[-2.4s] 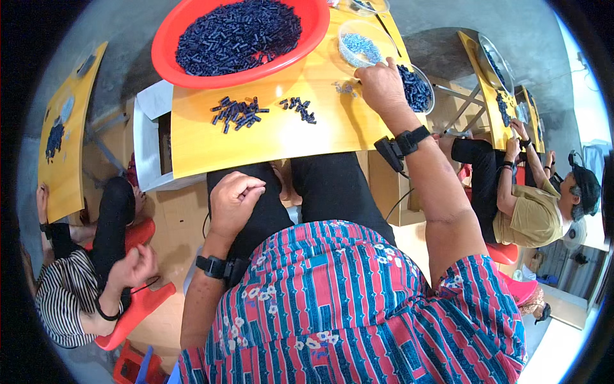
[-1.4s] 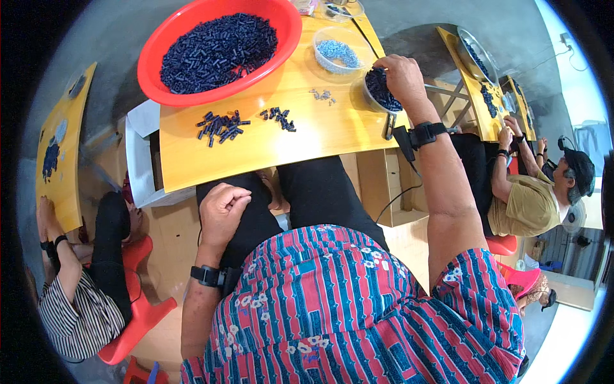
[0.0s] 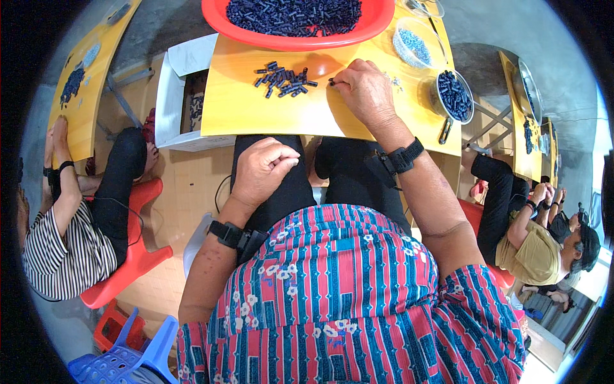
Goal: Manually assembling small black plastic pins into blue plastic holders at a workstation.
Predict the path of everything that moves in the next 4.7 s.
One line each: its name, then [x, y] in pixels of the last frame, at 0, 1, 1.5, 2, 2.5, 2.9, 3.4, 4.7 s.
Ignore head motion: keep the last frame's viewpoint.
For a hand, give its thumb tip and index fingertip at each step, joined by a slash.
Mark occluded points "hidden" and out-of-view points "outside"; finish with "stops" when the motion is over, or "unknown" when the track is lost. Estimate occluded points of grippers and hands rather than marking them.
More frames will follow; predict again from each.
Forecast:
dark blue plastic holder: [332, 83] [324, 92] [311, 113] [297, 141] [295, 140] [297, 144] [293, 137] [299, 143]
left hand: [293, 161]/[292, 157] [294, 161]/[293, 157] [291, 150]/[292, 138] [295, 150]/[294, 137] [293, 149]/[293, 139] [293, 147]/[297, 143] [278, 135]/[288, 138] [290, 144]/[297, 145]
right hand: [341, 86]/[340, 82] [332, 94]/[332, 89] [320, 117]/[318, 111] [303, 143]/[301, 143] [303, 141]/[299, 144] [303, 146]/[298, 139] [296, 144]/[289, 131] [300, 151]/[297, 140]

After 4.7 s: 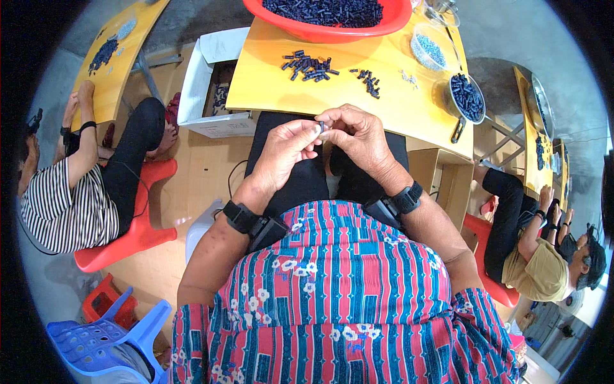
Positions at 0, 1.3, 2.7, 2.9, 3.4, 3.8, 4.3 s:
dark blue plastic holder: [322, 126] [312, 131] [319, 134] [319, 134] [319, 133] [320, 132] [326, 141]
small black plastic pin: hidden [373, 98] [363, 102] [363, 102] [360, 104] [343, 116] [336, 119]
left hand: [313, 125]/[320, 129] [312, 137]/[311, 133] [316, 141]/[316, 135] [317, 141]/[317, 135] [318, 140]/[317, 135] [318, 138]/[319, 132] [324, 146]/[323, 140]
right hand: [322, 134]/[321, 123] [377, 104]/[380, 100] [372, 107]/[369, 103] [372, 107]/[368, 103] [369, 106]/[366, 103] [353, 117]/[351, 113] [338, 135]/[334, 129]

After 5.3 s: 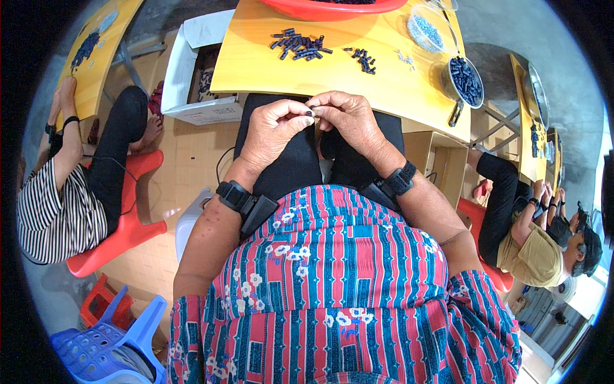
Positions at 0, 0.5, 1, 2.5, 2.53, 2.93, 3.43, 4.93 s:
right hand: [316, 110]/[309, 105] [322, 106]/[314, 103] [320, 108]/[314, 106] [412, 77]/[414, 72] [411, 77]/[415, 71] [411, 82]/[407, 77] [407, 81]/[406, 80] [404, 73]/[404, 73]

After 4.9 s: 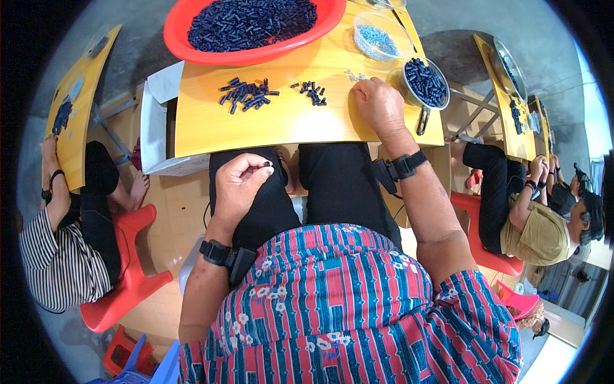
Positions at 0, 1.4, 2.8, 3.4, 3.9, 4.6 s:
dark blue plastic holder: [268, 164] [283, 163] [274, 151] [273, 154] stops
left hand: [269, 170]/[266, 168] [280, 171]/[276, 170] [274, 159]/[275, 157] [274, 161]/[273, 159] stops
right hand: [359, 92]/[359, 92] [291, 161]/[288, 155] [304, 149]/[298, 144] [299, 150]/[291, 148] [301, 155]/[290, 155] [300, 149]/[290, 147]

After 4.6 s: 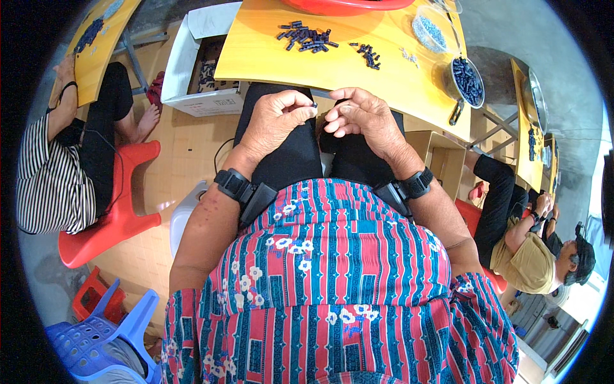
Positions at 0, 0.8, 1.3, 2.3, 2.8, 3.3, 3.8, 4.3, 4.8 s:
small black plastic pin: hidden [332, 107] [325, 103] [322, 101] [321, 101] [319, 100] hidden hidden hidden
right hand: [343, 104]/[331, 101] [336, 101]/[327, 95] [330, 99]/[323, 90] [327, 97]/[320, 91] [326, 99]/[318, 93] [323, 99]/[315, 93] [321, 103]/[313, 98] [322, 101]/[312, 91] [323, 100]/[313, 91]

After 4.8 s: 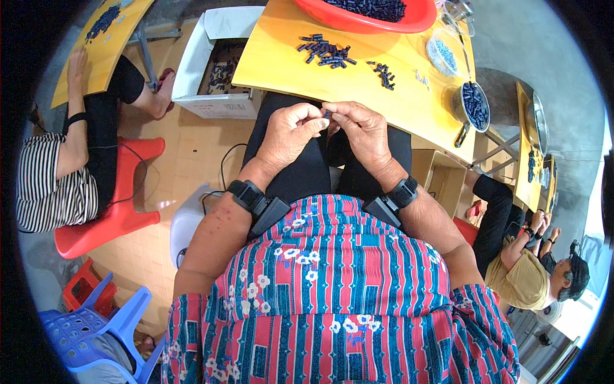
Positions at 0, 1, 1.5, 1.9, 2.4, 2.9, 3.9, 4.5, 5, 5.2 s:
dark blue plastic holder: [327, 114] [348, 98] [353, 110] hidden hidden hidden [393, 116] hidden hidden hidden
left hand: [324, 123]/[322, 124] [344, 104]/[339, 99] [347, 116]/[343, 111] [345, 122]/[342, 117] [345, 134]/[342, 130] [342, 128]/[337, 124] [316, 139]/[316, 135] [308, 139]/[309, 136] [311, 143]/[311, 138] [309, 144]/[310, 140]
right hand: [334, 116]/[326, 106] [359, 97]/[351, 92] [358, 104]/[357, 109] [352, 114]/[353, 117] [347, 128]/[353, 131] [349, 123]/[347, 118] [387, 124]/[392, 106] [465, 100]/[471, 93] [433, 113]/[433, 110] [459, 88]/[457, 84]

